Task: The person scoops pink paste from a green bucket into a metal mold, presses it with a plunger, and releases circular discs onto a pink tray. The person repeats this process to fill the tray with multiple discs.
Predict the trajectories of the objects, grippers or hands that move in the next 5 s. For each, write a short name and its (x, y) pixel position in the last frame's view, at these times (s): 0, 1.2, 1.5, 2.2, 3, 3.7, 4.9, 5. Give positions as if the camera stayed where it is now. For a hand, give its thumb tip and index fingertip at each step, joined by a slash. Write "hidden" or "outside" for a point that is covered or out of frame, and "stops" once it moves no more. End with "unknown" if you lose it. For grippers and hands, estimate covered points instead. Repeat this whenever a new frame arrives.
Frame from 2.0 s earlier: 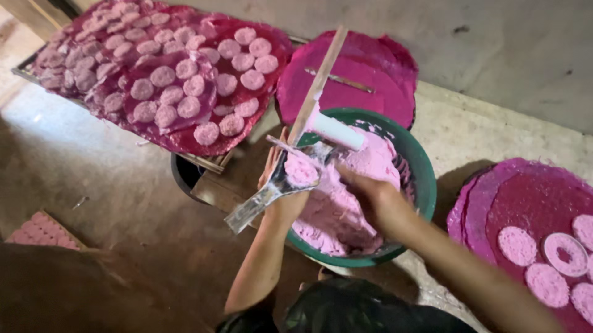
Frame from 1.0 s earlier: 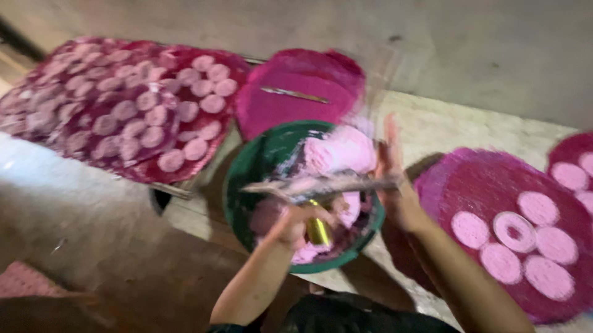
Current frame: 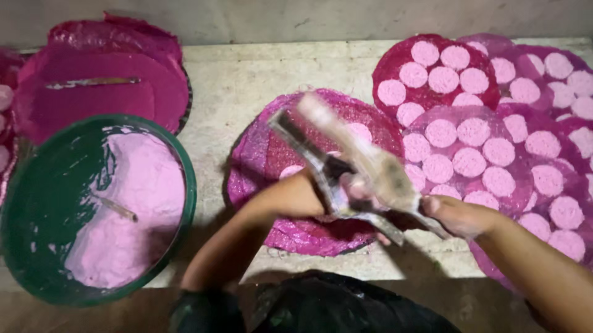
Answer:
metal press mold with brass cylinder: (338, 190) (353, 153) (375, 143) (459, 173) (419, 181) (438, 208) (417, 203) (401, 198)
wooden-handled white plunger: (385, 178) (377, 141) (405, 142) (505, 192) (463, 202) (476, 243) (452, 236) (441, 228)
white shaping ring: (337, 174) (337, 174) (337, 174) (332, 155) (280, 204) (280, 204) (287, 189) (284, 187)
red mesh sheet with pink discs: (334, 166) (334, 166) (334, 166) (334, 166) (337, 171) (320, 170) stops
round tray stacked with magenta mesh sheets: (317, 174) (317, 174) (317, 174) (317, 174) (328, 188) (323, 176) (324, 186) (324, 186)
left hand: (353, 216)/(370, 164) (323, 108)/(336, 112) (326, 177)/(325, 145) (345, 172)/(311, 127) (258, 202)/(259, 192) (273, 224)/(279, 206) (279, 184)/(273, 178) (281, 186)/(271, 178)
right hand: (424, 201)/(372, 214) (401, 153)/(391, 185) (424, 168)/(400, 189) (492, 213)/(455, 201) (457, 239)/(412, 207) (461, 272)/(414, 226) (439, 269)/(402, 224) (432, 265)/(395, 223)

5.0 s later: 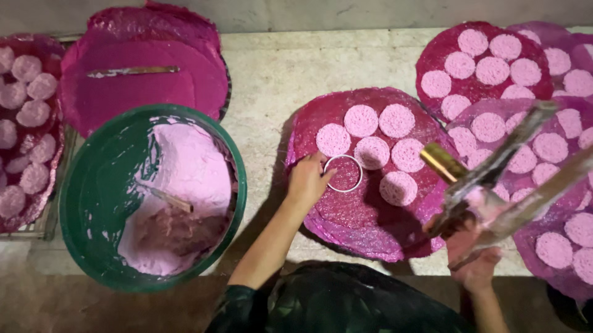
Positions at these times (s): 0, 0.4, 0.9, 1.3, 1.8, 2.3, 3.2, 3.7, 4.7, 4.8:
metal press mold with brass cylinder: (468, 185) (351, 190) (324, 171) (335, 156) (338, 169) (337, 154) (463, 160) (487, 170) (161, 330) (46, 314)
wooden-handled white plunger: (514, 217) (376, 166) (341, 153) (350, 143) (352, 154) (350, 143) (494, 177) (514, 186) outside outside
white shaping ring: (343, 173) (331, 171) (331, 171) (331, 171) (331, 171) (331, 171) (365, 170) (372, 193) (353, 202) (353, 202)
left hand: (335, 171)/(324, 163) (275, 118)/(320, 103) (260, 117)/(271, 123) (274, 105)/(286, 111) (279, 116)/(291, 120) (277, 107)/(290, 112) (372, 190)/(349, 155) (384, 212)/(362, 170) (147, 299)/(151, 301) (75, 327)/(104, 308)
right hand: (505, 255)/(458, 211) (408, 177)/(392, 216) (361, 158)/(385, 199) (368, 151)/(381, 160) (372, 160)/(391, 187) (370, 154)/(383, 168) (506, 218)/(460, 192) (522, 228)/(480, 200) outside outside/(152, 309)

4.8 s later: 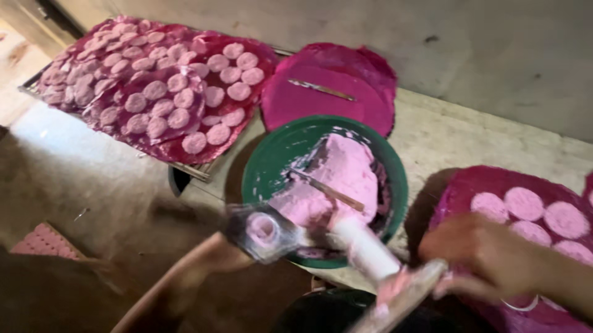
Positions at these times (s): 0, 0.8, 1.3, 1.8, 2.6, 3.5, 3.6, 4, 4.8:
metal press mold with brass cylinder: (262, 229) (237, 190) (240, 186) (242, 173) (252, 160) (266, 165) (280, 179) (267, 172) (278, 188)
wooden-handled white plunger: (400, 296) (241, 145) (242, 141) (255, 127) (259, 117) (291, 123) (311, 130) (293, 130) (309, 158)
wooden-handled paste spatula: (329, 191) (330, 149) (320, 178) (333, 168) (311, 155) (340, 156) (305, 156) (336, 158) (330, 190)
left hand: (284, 250)/(292, 249) (254, 182)/(244, 170) (258, 177)/(247, 165) (253, 163)/(246, 143) (262, 158)/(258, 143) (274, 159)/(265, 143) (290, 166)/(280, 143) (279, 169)/(271, 150) (274, 173)/(287, 164)
right hand: (433, 293)/(429, 265) (335, 150)/(337, 150) (327, 185)/(316, 179) (332, 169)/(321, 165) (329, 174)/(315, 150) (319, 157)/(321, 157) (282, 155)/(284, 155) (322, 158)/(321, 159) (296, 201)/(296, 188)

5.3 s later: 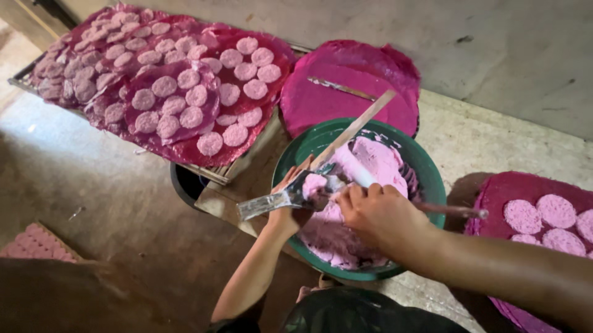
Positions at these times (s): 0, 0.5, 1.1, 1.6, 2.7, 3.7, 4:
metal press mold with brass cylinder: (308, 190) (292, 171) (276, 153) (462, 257) outside outside outside
wooden-handled white plunger: (338, 146) (307, 122) (284, 107) outside outside outside outside
wooden-handled paste spatula: (389, 201) (339, 206) (346, 214) stops
left hand: (320, 189)/(312, 157) (305, 175)/(300, 150) (297, 154)/(286, 142) (467, 289)/(485, 256) outside (572, 236)/(584, 236) (583, 223)/outside
right hand: (369, 202)/(358, 186) (356, 227)/(346, 200) (366, 233)/(354, 214) outside outside outside outside

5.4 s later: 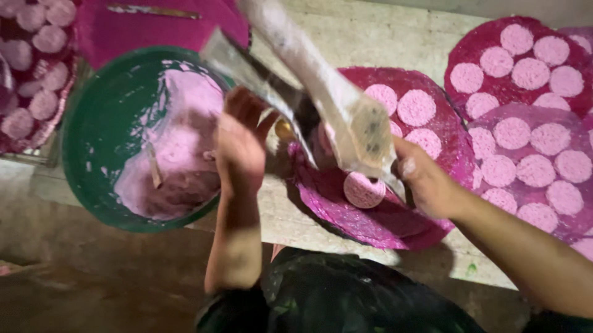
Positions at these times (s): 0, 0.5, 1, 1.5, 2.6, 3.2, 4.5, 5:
metal press mold with brass cylinder: (301, 120) (399, 82) (484, 115) (311, 43) (256, 75) stops
wooden-handled white plunger: (361, 130) (447, 100) (523, 150) (320, 44) (238, 77) stops
white shaping ring: (364, 189) (370, 190) (366, 190) (274, 209) (278, 205) (278, 205) hidden (277, 217)
red mesh sheet with pink discs: (385, 141) (385, 141) (385, 141) (385, 141) (375, 130) (368, 125) (528, 224) (518, 221)
left hand: (225, 107)/(248, 87) (363, 216)/(380, 162) (356, 213)/(384, 160) (276, 234)/(277, 178) (315, 140)/(311, 115) (330, 118)/(338, 104) (523, 165)/(544, 148) (285, 214)/(276, 192)
right hand: (418, 170)/(363, 142) (462, 152)/(403, 123) (514, 195)/(464, 149) (323, 93)/(326, 91) (456, 129)/(472, 123) (467, 121)/(469, 116) outside (362, 135)/(362, 122)

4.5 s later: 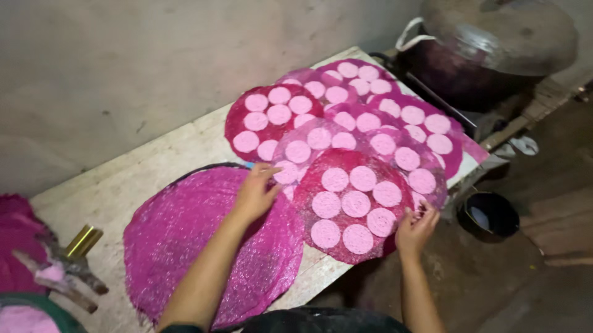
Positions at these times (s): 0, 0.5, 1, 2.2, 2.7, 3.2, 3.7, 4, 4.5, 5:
metal press mold with brass cylinder: (69, 265) (69, 265) (61, 265) (129, 292) (137, 289) (123, 293) (136, 283) (117, 288) (176, 227) (231, 208)
wooden-handled white plunger: (52, 277) (52, 277) (53, 282) (139, 268) (145, 268) (135, 272) (146, 262) (130, 267) (194, 222) (243, 201)
white shaping ring: hidden outside (143, 297) (143, 297) (143, 297) (143, 297) (143, 297) (143, 297) (159, 295) (128, 254)
left hand: (280, 186)/(280, 169) outside outside (12, 294)/(38, 289) (49, 287)/(66, 289) (20, 291)/(42, 290) (39, 277)/(55, 280) outside/(19, 282) (175, 315)/(138, 273) (165, 254)/(118, 206)
right hand: (408, 207)/(421, 199) (154, 254)/(148, 244) (76, 274)/(84, 267) (148, 262)/(194, 273) (141, 274)/(186, 273) (138, 278)/(171, 281) (148, 263)/(176, 262) (144, 263)/(168, 264) (209, 250)/(210, 255) (247, 233)/(251, 233)

